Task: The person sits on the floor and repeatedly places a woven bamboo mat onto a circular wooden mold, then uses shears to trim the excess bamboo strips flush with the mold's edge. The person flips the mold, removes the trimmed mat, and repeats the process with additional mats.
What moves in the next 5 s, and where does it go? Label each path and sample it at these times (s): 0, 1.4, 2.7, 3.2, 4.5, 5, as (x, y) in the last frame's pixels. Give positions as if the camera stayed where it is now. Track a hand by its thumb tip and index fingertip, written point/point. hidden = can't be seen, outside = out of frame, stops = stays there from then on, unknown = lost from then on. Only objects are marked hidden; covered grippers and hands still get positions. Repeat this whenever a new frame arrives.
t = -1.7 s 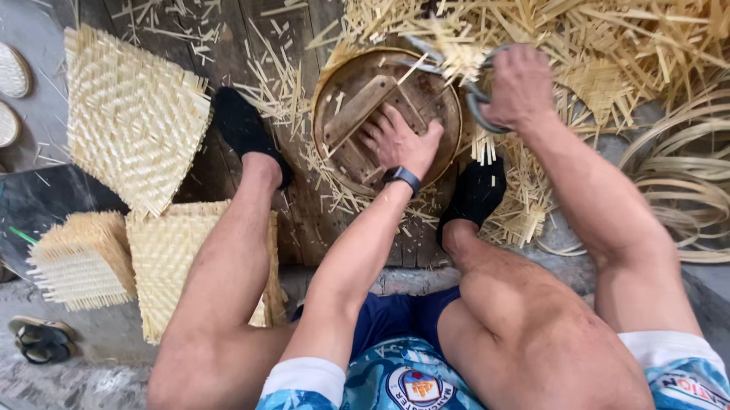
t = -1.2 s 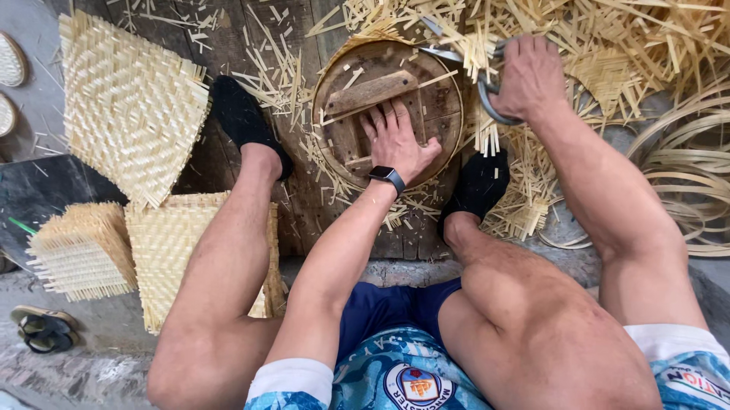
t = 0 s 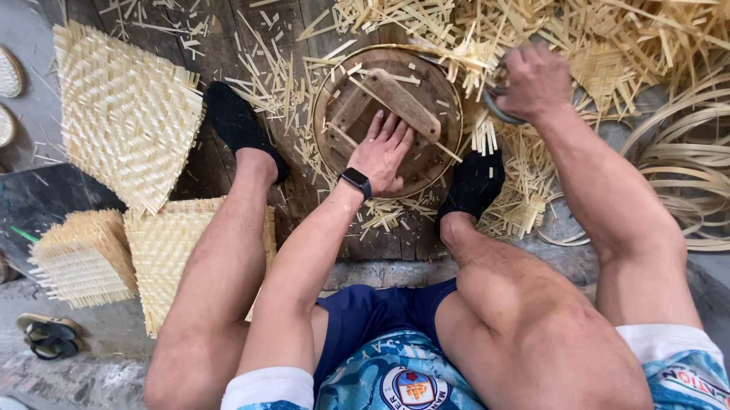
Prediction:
large metal shears: (477, 71) (532, 135) (534, 71) stops
round wooden mold: (388, 121) (387, 127) (389, 124) (411, 118) (449, 92) (498, 124)
round rimmed woven bamboo tray: (388, 121) (387, 127) (390, 123) (411, 119) (400, 53) hidden
left hand: (396, 182)/(408, 125) (389, 110)/(386, 106) (380, 47)/(379, 39) (337, 116)/(334, 114) (361, 131)/(345, 90) outside
right hand: (501, 75)/(519, 64) (533, 158)/(546, 154) (453, 115)/(461, 115) (482, 119)/(487, 106) (470, 102)/(462, 89) (541, 135)/(521, 109)

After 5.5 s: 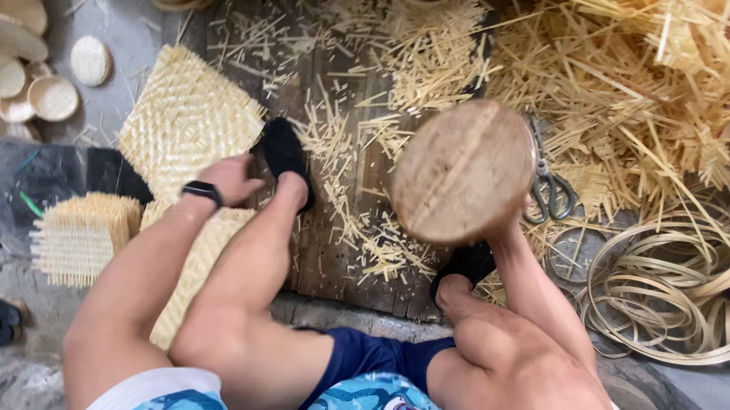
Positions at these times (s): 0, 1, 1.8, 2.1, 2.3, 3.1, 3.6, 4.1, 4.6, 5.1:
round wooden mold: (464, 171) (435, 155) hidden hidden hidden hidden hidden hidden hidden hidden
square woven bamboo mat: (188, 123) (180, 142) (425, 154) (413, 154) (413, 156) (414, 146) (412, 138) (407, 156) stops
bamboo hoop: hidden hidden hidden hidden hidden hidden outside (699, 314) outside (545, 232)
left hand: (263, 182)/(250, 155) (125, 126)/(125, 125) (341, 140)/(326, 134) (342, 150)/(329, 144) (345, 151)/(331, 145) (347, 152)/(342, 142) (328, 155)/(322, 142) (290, 129)/(258, 117) (298, 110)/(259, 88) (397, 122)/(428, 141)
right hand: (515, 171)/(480, 136) (463, 234)/(456, 241) (486, 181)/(491, 170) (478, 177)/(507, 161) (411, 203)/(426, 165) (403, 204)/(415, 160) (691, 248)/(707, 241) (623, 346)/(629, 347) outside outside/(700, 246)

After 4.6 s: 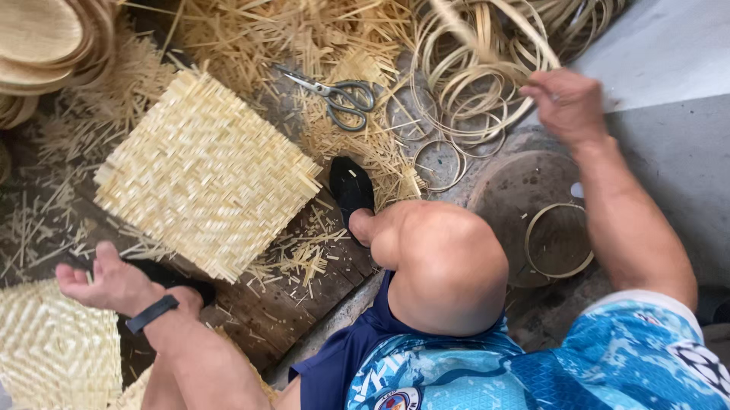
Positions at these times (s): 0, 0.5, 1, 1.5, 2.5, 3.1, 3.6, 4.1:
bamboo hoop: (496, 40) (246, 150) (222, 167) (256, 205) (199, 177) (223, 174) (244, 178) (241, 174)
left hand: (103, 247)/(53, 265) (119, 186)/(162, 174) (98, 215)/(126, 226) (131, 215)/(151, 235) (118, 219)/(135, 221) (183, 217)/(170, 211) (188, 214)/(183, 216) (191, 217)/(183, 216)
right hand: (523, 86)/(524, 82) (349, 37)/(350, 59) (317, 8)/(337, 43) (287, 56)/(327, 76) (253, 92)/(266, 97) (283, 124)/(277, 113) (289, 118)/(301, 112) unknown

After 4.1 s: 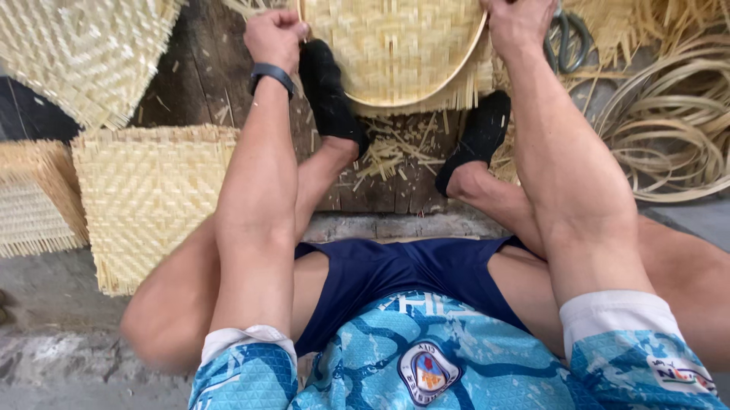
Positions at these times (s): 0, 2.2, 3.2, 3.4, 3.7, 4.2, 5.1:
square woven bamboo mat: (394, 36) outside outside outside (391, 17) (383, 55) outside
bamboo hoop: (392, 25) (405, 1) (381, 2) outside (391, 19) (383, 55) outside

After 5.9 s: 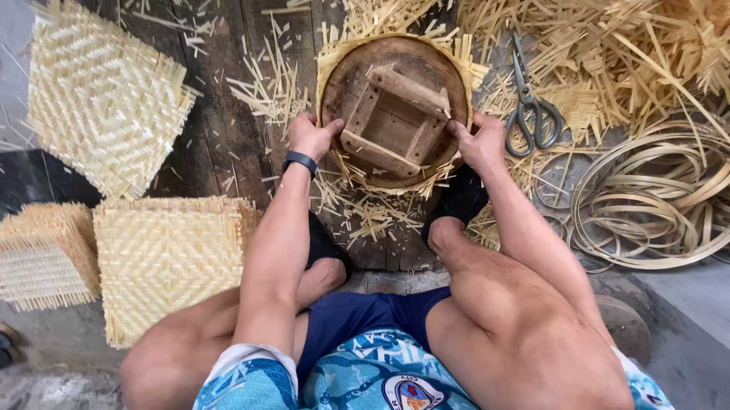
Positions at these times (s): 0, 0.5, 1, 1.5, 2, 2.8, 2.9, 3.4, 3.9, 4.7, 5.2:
large metal shears: (527, 101) (519, 91) (515, 116) (474, 131) (479, 99) (468, 71) (476, 82) (467, 84) (471, 85) (456, 80) (461, 87)
round wooden mold: (394, 110) (388, 104) (390, 112) (387, 104) (387, 104) (393, 107) (387, 105) (387, 112) (384, 115) stops
left hand: (341, 121)/(316, 118) (334, 93)/(303, 85) (351, 72)/(322, 66) (433, 122)/(363, 75) (429, 144)/(390, 72) (409, 167)/(411, 85) (405, 164)/(406, 83) (424, 147)/(400, 80) (413, 164)/(415, 94) (432, 131)/(382, 96) (428, 150)/(394, 100)
right hand: (453, 122)/(459, 118) (511, 124)/(532, 112) (509, 156)/(517, 140) (473, 155)/(498, 144) (487, 108)/(503, 107) (481, 92)/(501, 78) (485, 95)/(500, 89) (482, 98)/(497, 91) (492, 92)/(500, 89) (475, 101)/(492, 86) (483, 105)/(497, 87)

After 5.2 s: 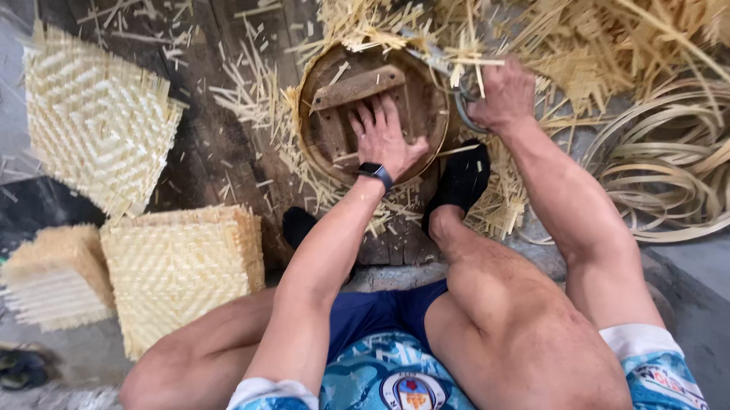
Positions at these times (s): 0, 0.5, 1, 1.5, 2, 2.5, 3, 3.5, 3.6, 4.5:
large metal shears: (451, 74) (452, 66) (459, 62) (465, 58) (459, 65) (467, 70) (467, 73) (463, 73) (464, 77) (556, 48)
left hand: (421, 143)/(382, 94) (406, 158)/(387, 98) (390, 173)/(395, 108) (384, 167)/(392, 106) (412, 130)/(375, 73) (402, 155)/(401, 92) (385, 170)/(414, 119) (374, 174)/(407, 141) (379, 175)/(405, 145) (400, 52)/(388, 45)
right hand: (477, 88)/(491, 67) (482, 76)/(497, 64) (482, 79)/(501, 67) (478, 67)/(498, 62) (474, 87)/(495, 69) (485, 71)/(500, 63) (487, 85)/(507, 75) (493, 84)/(499, 80) (493, 88)/(505, 91) (437, 113)/(443, 113)

